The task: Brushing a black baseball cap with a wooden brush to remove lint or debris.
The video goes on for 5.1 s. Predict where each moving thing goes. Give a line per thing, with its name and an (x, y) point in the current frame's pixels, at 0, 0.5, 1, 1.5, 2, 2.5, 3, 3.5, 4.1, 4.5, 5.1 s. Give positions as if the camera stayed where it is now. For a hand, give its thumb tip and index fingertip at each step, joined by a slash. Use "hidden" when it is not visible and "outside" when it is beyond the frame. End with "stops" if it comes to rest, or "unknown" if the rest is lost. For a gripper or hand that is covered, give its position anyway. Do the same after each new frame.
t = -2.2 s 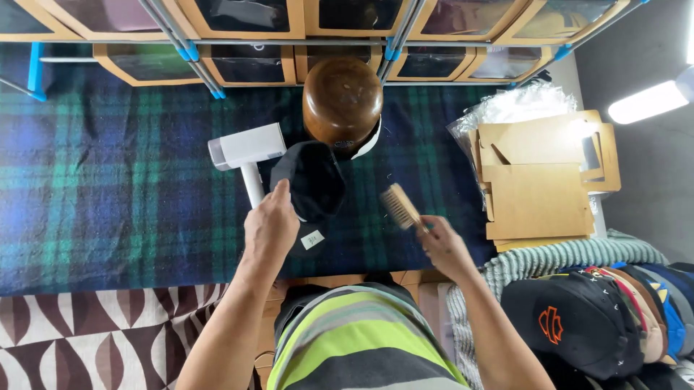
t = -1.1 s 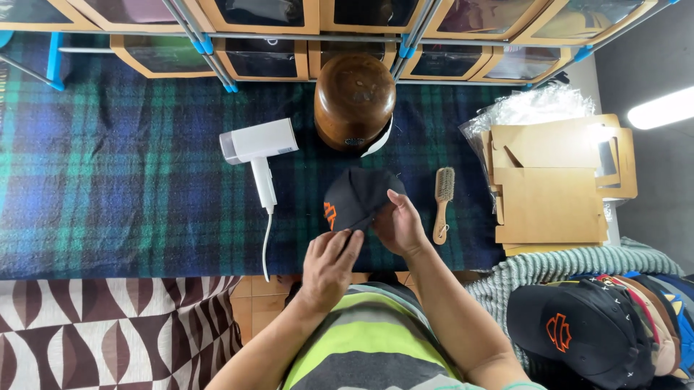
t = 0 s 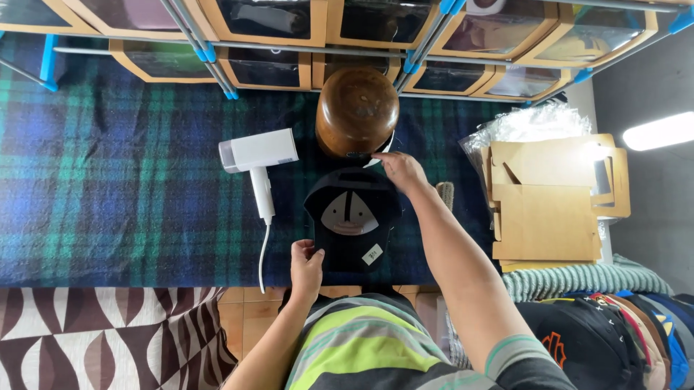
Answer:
black baseball cap with orange logo: (349, 217) (366, 216) (366, 216) (366, 216) (363, 222) (355, 223) stops
curved cardboard cap insert: (382, 153) (412, 144) (404, 208) (383, 230) (363, 219) (353, 214) (349, 213) (363, 211) stops
left hand: (323, 251)/(314, 242) (327, 255)/(303, 224) (375, 238)/(373, 219) (346, 232)/(347, 209) (347, 207)/(346, 213) (328, 203)/(332, 209) (328, 201)/(336, 205) (329, 197)/(335, 201) (283, 234)/(288, 235) (284, 243)/(287, 242) (285, 247)/(286, 243)
right hand: (388, 162)/(373, 158) (420, 174)/(423, 173) (398, 244)/(401, 242) (414, 235)/(405, 224) (380, 209)/(380, 207) (376, 205)/(374, 204) (355, 230)/(360, 220) (341, 244)/(348, 243) (325, 236)/(325, 234) stops

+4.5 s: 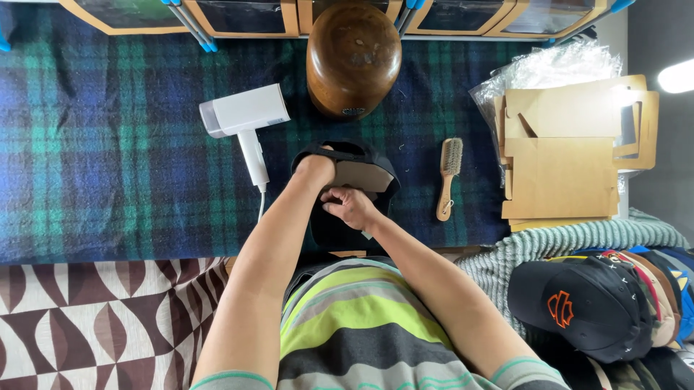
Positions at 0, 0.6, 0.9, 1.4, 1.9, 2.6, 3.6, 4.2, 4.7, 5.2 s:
curved cardboard cap insert: (360, 175) (358, 176) (360, 176) (361, 172) (367, 173) (362, 185) (362, 192) (360, 193) (352, 203) (350, 198)
left hand: (276, 209)/(280, 208) (278, 213)/(279, 208) (319, 180)/(318, 175) (328, 174)/(326, 167) (335, 176)/(333, 169) (335, 179)/(337, 180) (338, 188)/(333, 190) (357, 172)/(354, 179) (346, 223)/(337, 208) (334, 208)/(332, 210)
right hand: (322, 205)/(318, 201) (322, 205)/(318, 196) (323, 204)/(318, 198) (324, 202)/(317, 191) (333, 198)/(335, 195) (377, 210)/(387, 212) (380, 203)/(381, 205) (380, 202)/(382, 201) (365, 215)/(372, 219) (364, 209)/(370, 215)

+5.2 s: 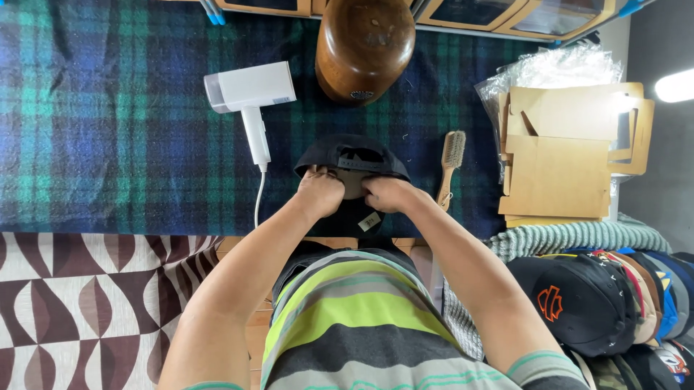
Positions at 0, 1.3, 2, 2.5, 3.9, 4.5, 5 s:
black baseball cap with orange logo: (351, 177) (350, 167) (352, 165) (351, 164) (353, 166) (354, 171) (354, 152)
curved cardboard cap insert: (351, 183) (351, 169) (354, 171) (353, 173) (356, 173) (354, 172) (353, 165)
left hand: (334, 193)/(331, 195) (334, 175)/(335, 171) (340, 181)/(341, 177) (347, 181)/(340, 184) (346, 179)/(340, 180) (325, 176)/(312, 170) (331, 185)/(303, 156)
right hand: (365, 195)/(370, 201) (367, 179)/(370, 185) (361, 183)/(366, 183) (364, 183)/(362, 185) (367, 169)/(369, 170) (393, 168)/(397, 166) (390, 162)/(388, 166)

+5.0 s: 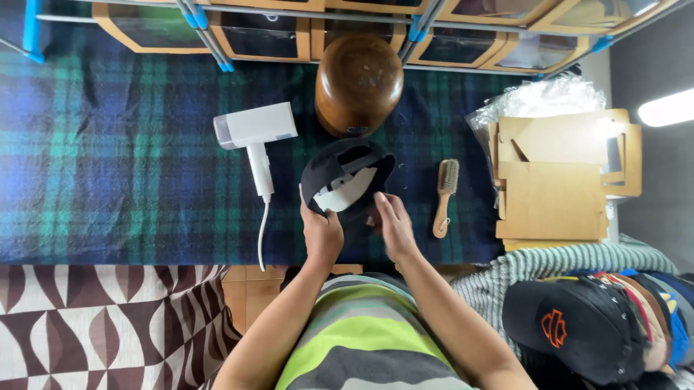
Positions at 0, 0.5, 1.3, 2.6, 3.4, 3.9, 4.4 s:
black baseball cap with orange logo: (347, 182) (376, 196) (359, 119) (355, 179) (348, 185) stops
curved cardboard cap insert: (346, 194) (363, 202) hidden hidden hidden hidden hidden
round wooden hat block: (358, 85) (358, 85) (358, 85) (354, 137) hidden hidden hidden
left hand: (326, 214)/(300, 188) (338, 225)/(316, 168) (316, 87)/(300, 66) (309, 145)/(311, 133) (295, 190)/(294, 181) (318, 208)/(317, 205) (346, 119)/(350, 114)
right hand: (380, 191)/(380, 195) (380, 226)/(368, 209) (418, 118)/(413, 83) (402, 160)/(396, 160) (399, 182)/(393, 175) (381, 216)/(384, 209) (374, 132)/(370, 116)

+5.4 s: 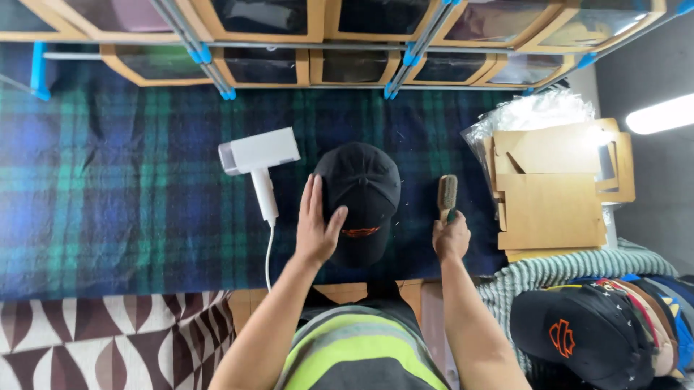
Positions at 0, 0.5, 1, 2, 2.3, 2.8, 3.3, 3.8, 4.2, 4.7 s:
wooden brush: (447, 203) (371, 216) (410, 165) (386, 202) (387, 146) (407, 195) (359, 176) (346, 132) (337, 140) (308, 161)
left hand: (337, 203)/(313, 175) (339, 211)/(309, 183) (326, 233)/(307, 216) (322, 247)/(326, 246) (321, 246)/(325, 245) (322, 246)/(327, 248) (362, 207)/(341, 182) (331, 155)/(333, 139) (330, 145)/(325, 144) (297, 179)/(298, 164)
right hand: (437, 220)/(451, 211) (397, 239)/(392, 217) (416, 192)/(416, 178) (406, 233)/(405, 217) (402, 168)/(398, 158) (415, 222)/(412, 208) (369, 228)/(371, 206) (372, 218)/(369, 210) (368, 219)/(366, 211) (379, 172)/(378, 158)

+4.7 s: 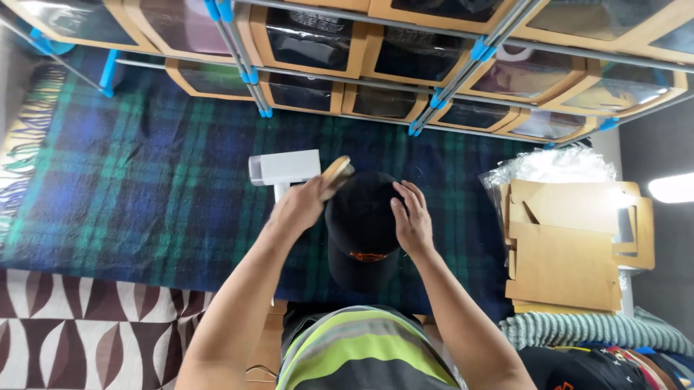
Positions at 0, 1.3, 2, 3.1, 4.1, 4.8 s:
wooden brush: (334, 177) (311, 216) (319, 190) (350, 275) (435, 262) (393, 244)
left hand: (321, 192)/(324, 178) (312, 226)/(308, 205) (317, 215)/(312, 196) (310, 251)/(329, 260) (328, 260)/(333, 261) (328, 258)/(333, 261)
right hand: (398, 198)/(399, 185) (413, 191)/(405, 184) (419, 206)/(410, 197) (370, 288)/(381, 284) (433, 283)/(441, 276) (412, 268)/(409, 268)

